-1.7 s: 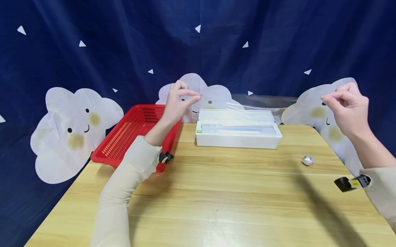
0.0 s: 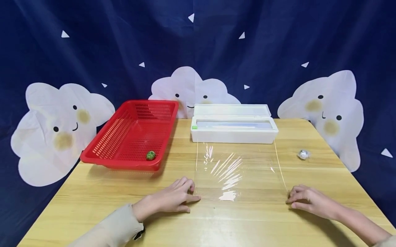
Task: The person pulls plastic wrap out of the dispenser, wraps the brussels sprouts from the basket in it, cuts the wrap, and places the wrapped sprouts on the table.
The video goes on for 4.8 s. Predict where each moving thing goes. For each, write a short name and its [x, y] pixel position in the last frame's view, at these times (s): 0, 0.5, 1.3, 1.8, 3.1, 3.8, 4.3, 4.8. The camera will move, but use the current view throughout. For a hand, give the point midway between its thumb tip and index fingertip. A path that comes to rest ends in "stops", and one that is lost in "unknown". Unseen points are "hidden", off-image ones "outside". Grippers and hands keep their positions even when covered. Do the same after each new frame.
left hand: [195, 207] [194, 208] [194, 208] [189, 206] [145, 150] [149, 149] [152, 152] [151, 156]
right hand: [288, 207] [292, 210] [278, 187] stops

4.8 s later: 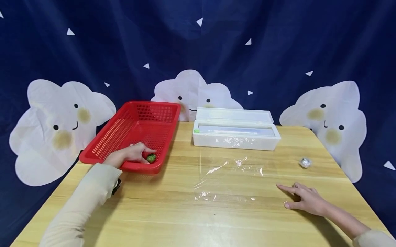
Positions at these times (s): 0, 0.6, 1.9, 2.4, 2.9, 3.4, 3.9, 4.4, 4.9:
green brussels sprout: [151, 158] [151, 156] [156, 137] [174, 143] [203, 162] [222, 185] [234, 185] [241, 183] [247, 187]
left hand: [151, 158] [152, 158] [155, 137] [173, 141] [203, 163] [221, 186] [235, 186] [243, 185] [219, 172]

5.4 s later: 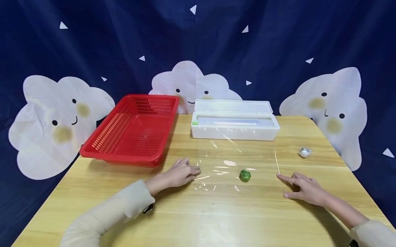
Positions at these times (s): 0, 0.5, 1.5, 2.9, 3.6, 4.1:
left hand: [197, 176] [191, 182] [197, 198] [200, 185] [197, 174] [200, 171]
right hand: [280, 186] [284, 185] [287, 183] [278, 185] [275, 175] [272, 179]

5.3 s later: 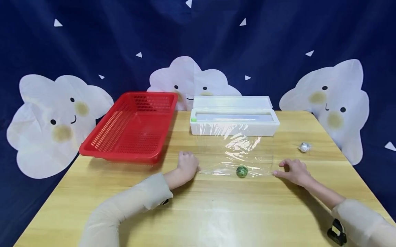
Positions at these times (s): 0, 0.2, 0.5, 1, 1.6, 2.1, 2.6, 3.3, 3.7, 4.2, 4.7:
clear plastic wrap sheet: [235, 153] [237, 153] [236, 155] [234, 154] [235, 150] [235, 145] [234, 143] [234, 141] [234, 139] stops
green brussels sprout: [242, 172] [242, 172] [242, 172] [242, 172] [241, 166] [239, 161] [240, 159] [239, 157] [238, 154] [237, 148] [238, 143]
right hand: [278, 171] [278, 166] [259, 170] [244, 174] [241, 168] [239, 160] [241, 155] [240, 158] [238, 154] [238, 146] [238, 143]

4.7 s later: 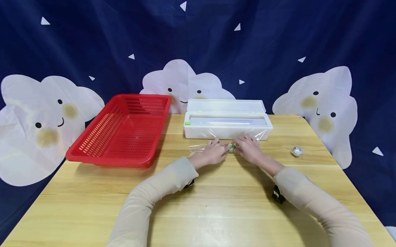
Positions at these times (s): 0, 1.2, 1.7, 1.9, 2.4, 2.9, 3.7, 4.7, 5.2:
clear plastic wrap sheet: [229, 145] [216, 149] stops
green slide cutter: [187, 123] [187, 123] [187, 123] [187, 123] [187, 123] [187, 124] [193, 123] [251, 123] [269, 123]
left hand: [229, 152] [210, 121] [192, 119] [191, 121] stops
right hand: [232, 147] [232, 142] [221, 140] [217, 140] [197, 125] [185, 123] [190, 123] [248, 124] [268, 125]

